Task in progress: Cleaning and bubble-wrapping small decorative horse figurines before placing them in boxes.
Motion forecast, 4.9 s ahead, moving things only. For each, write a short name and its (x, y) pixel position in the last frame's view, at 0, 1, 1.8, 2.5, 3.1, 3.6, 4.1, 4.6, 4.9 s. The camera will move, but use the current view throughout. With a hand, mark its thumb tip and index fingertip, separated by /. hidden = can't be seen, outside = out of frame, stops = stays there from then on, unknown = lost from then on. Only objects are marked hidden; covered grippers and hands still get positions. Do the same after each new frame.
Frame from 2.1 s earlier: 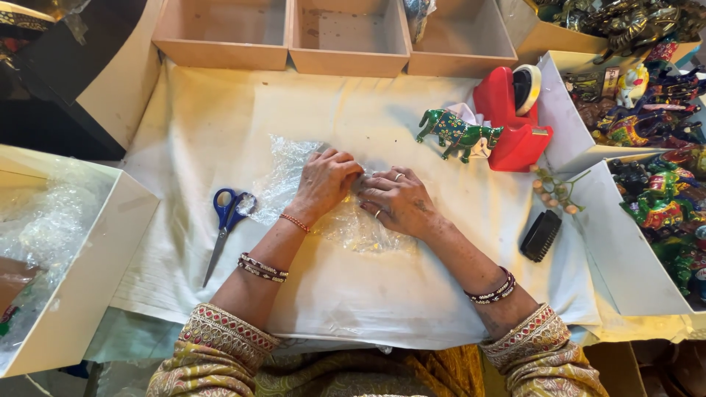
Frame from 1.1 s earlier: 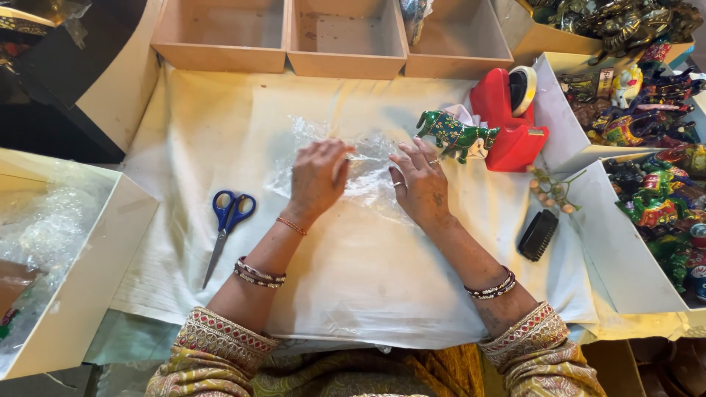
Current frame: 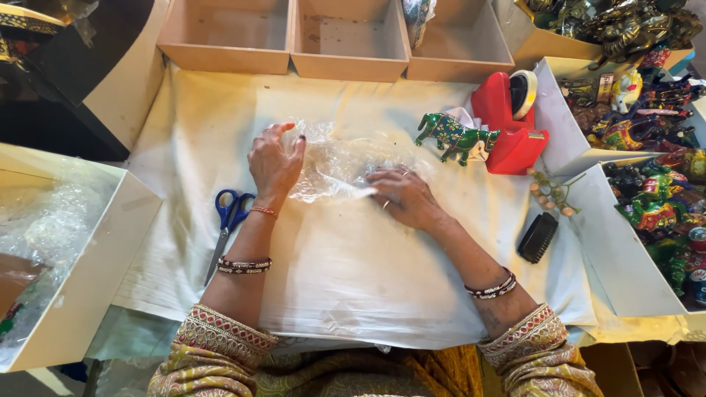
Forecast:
clear bubble wrap sheet: (342, 165) (333, 148) (346, 161) (345, 167) (354, 163) (345, 166) (333, 168) (337, 156) (361, 161)
green painted horse figurine: (456, 136) (456, 136) (456, 136) (456, 136) (460, 129) (446, 122) stops
crumpled white cloth: (464, 119) (464, 119) (464, 119) (464, 119) (464, 119) (477, 144) (475, 144) (479, 137) (479, 137)
left hand: (301, 140)/(291, 126) (271, 122)/(269, 122) (303, 144)/(279, 107) (318, 138)/(309, 112) (363, 192)/(360, 159) (359, 199)/(385, 192) (359, 168)/(363, 190) (363, 214)/(384, 215) (350, 196)/(365, 199)
right hand: (373, 202)/(368, 188) (403, 174)/(389, 160) (396, 167)/(400, 162) (370, 222)/(373, 168) (446, 146)/(460, 118) (427, 164)/(438, 137) (439, 152)/(447, 157) (386, 186)/(382, 182) (377, 198)/(386, 160)

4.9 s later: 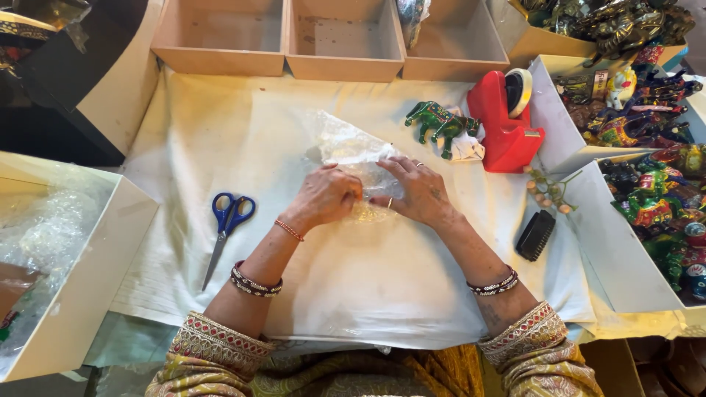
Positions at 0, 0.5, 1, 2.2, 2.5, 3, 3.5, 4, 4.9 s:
clear bubble wrap sheet: (355, 163) (362, 160) (364, 177) (362, 179) (361, 178) (363, 192) (351, 192) (347, 182) (369, 167)
green painted horse figurine: (440, 122) (440, 122) (440, 122) (440, 128) (435, 133) (399, 133) (353, 141) (332, 131) (369, 164)
left hand: (346, 198)/(360, 200) (373, 203)/(363, 174) (361, 177)/(351, 181) (375, 207)/(377, 184) (375, 207)/(378, 186) (364, 173)/(371, 162) (339, 151)/(356, 151) (309, 139)/(333, 140) (346, 160)/(359, 162)
right hand: (372, 200)/(381, 162) (379, 185)/(386, 163) (377, 193)/(398, 160) (446, 142)/(452, 133) (454, 143)/(452, 135) (430, 149)/(428, 141) (382, 176)/(387, 153) (344, 234)/(341, 212) (395, 162)/(414, 131)

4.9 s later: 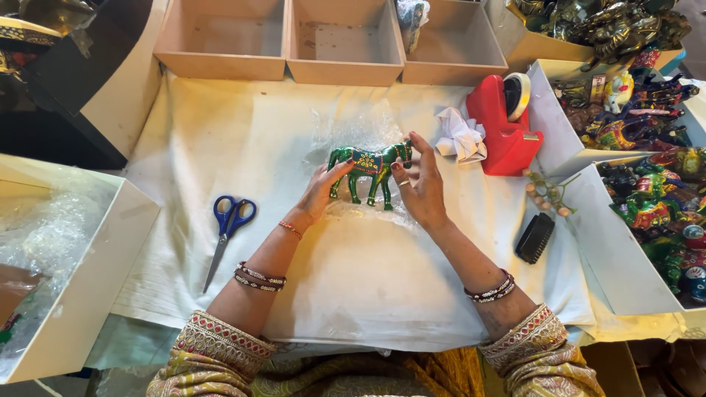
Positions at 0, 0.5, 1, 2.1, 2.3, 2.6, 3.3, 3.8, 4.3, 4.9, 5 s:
clear bubble wrap sheet: (370, 168) (370, 168) (371, 183) (372, 199) (367, 189) (367, 192) (370, 169) (369, 178) (369, 181) (359, 181) (358, 181)
green painted horse figurine: (370, 164) (378, 164) (395, 152) (371, 176) (371, 176) (371, 176) (371, 176) (374, 184) (375, 185) (368, 187) (368, 187)
left hand: (347, 161)/(360, 163) (346, 153)/(345, 138) (395, 233)/(397, 211) (381, 196)/(389, 192) (378, 235)/(372, 225) (360, 259)/(369, 247) (350, 157)/(347, 157) (361, 172)/(356, 167) (353, 173)/(353, 164) (335, 158)/(327, 143) (331, 155)/(309, 137)
right hand: (396, 163)/(415, 132) (405, 157)/(406, 147) (426, 148)/(425, 145) (404, 163)/(401, 168) (393, 176)/(390, 182) (394, 170)/(390, 173) (395, 168)/(399, 160) (400, 160)/(399, 165) (394, 165)/(407, 157) (379, 185)/(371, 174) (379, 187)/(371, 175)

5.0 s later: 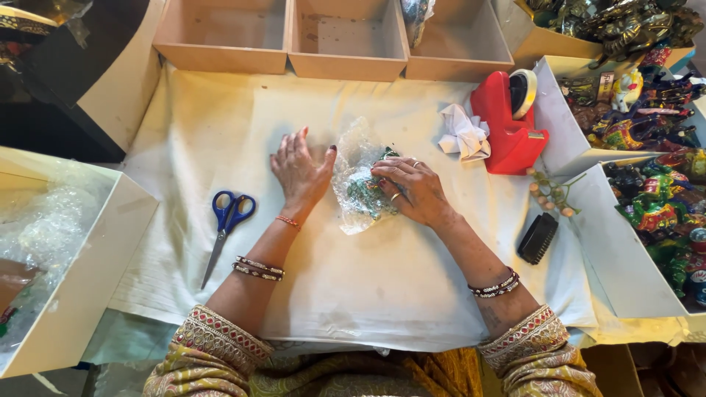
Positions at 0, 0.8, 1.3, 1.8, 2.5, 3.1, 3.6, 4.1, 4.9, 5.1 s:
clear bubble wrap sheet: (362, 179) (358, 182) (357, 183) (360, 186) (386, 194) (386, 195) (386, 196) (375, 203) stops
green painted horse figurine: (372, 185) (367, 199) (367, 200) (367, 200) (379, 204) stops
left hand: (334, 152)/(312, 133) (325, 138)/(323, 123) (329, 165)/(327, 157) (358, 174)/(359, 169) (376, 192)/(378, 183) (372, 190)/(378, 189) (368, 192)/(377, 193) (354, 201)/(356, 204) (375, 203)/(373, 184) (374, 204)/(373, 184)
right hand: (383, 185)/(375, 173) (376, 197)/(372, 181) (376, 197)/(371, 180) (375, 197)/(370, 180) (403, 173)/(421, 123) (413, 189)/(408, 183) (398, 175)/(397, 161) (387, 194)/(383, 178) stops

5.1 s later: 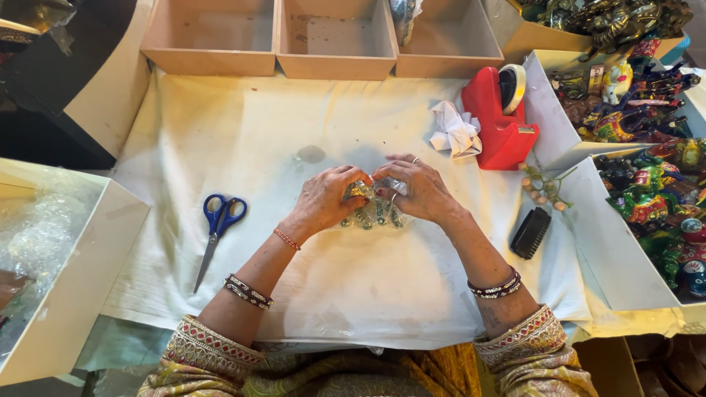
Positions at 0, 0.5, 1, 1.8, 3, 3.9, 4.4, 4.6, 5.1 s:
clear bubble wrap sheet: (372, 202) (369, 182) (365, 182) (373, 182) stops
green painted horse figurine: (372, 206) (365, 185) (363, 186) (367, 185) stops
strip of clear tape: hidden hidden hidden hidden hidden (534, 107) (535, 129) (533, 134) (534, 135)
left hand: (367, 204)/(366, 184) (355, 189)/(352, 172) (355, 188)/(360, 165) (356, 190)/(361, 174) stops
right hand: (381, 193)/(377, 176) (397, 165)/(405, 134) (390, 183)/(382, 175) (533, 122)/(534, 117) (529, 115)/(525, 121) (541, 113)/(541, 117) (536, 134)/(550, 129) (531, 138)/(542, 137) (531, 139)/(541, 139)

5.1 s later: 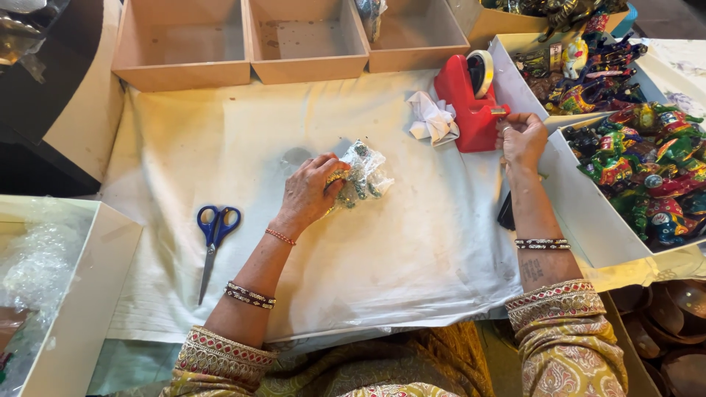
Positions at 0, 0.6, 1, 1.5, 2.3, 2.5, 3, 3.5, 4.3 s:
strip of clear tape: (500, 116) (502, 118) (503, 116) (475, 130) (361, 174) (360, 175) (363, 182) hidden hidden
left hand: (343, 183)/(346, 169) (344, 183)/(347, 170) (344, 183)/(347, 170) (343, 182)/(345, 169) (341, 184)/(345, 168) (341, 184)/(345, 169) (342, 184)/(346, 168) (350, 172)/(345, 165) (334, 217)/(353, 196)
right hand: (498, 120)/(507, 119) (502, 123)/(512, 122) (507, 122)/(516, 120) (472, 129)/(480, 121) (361, 177)/(366, 172) (361, 179)/(366, 176) (367, 186)/(375, 180) (373, 174)/(372, 165) (378, 176)/(370, 167)

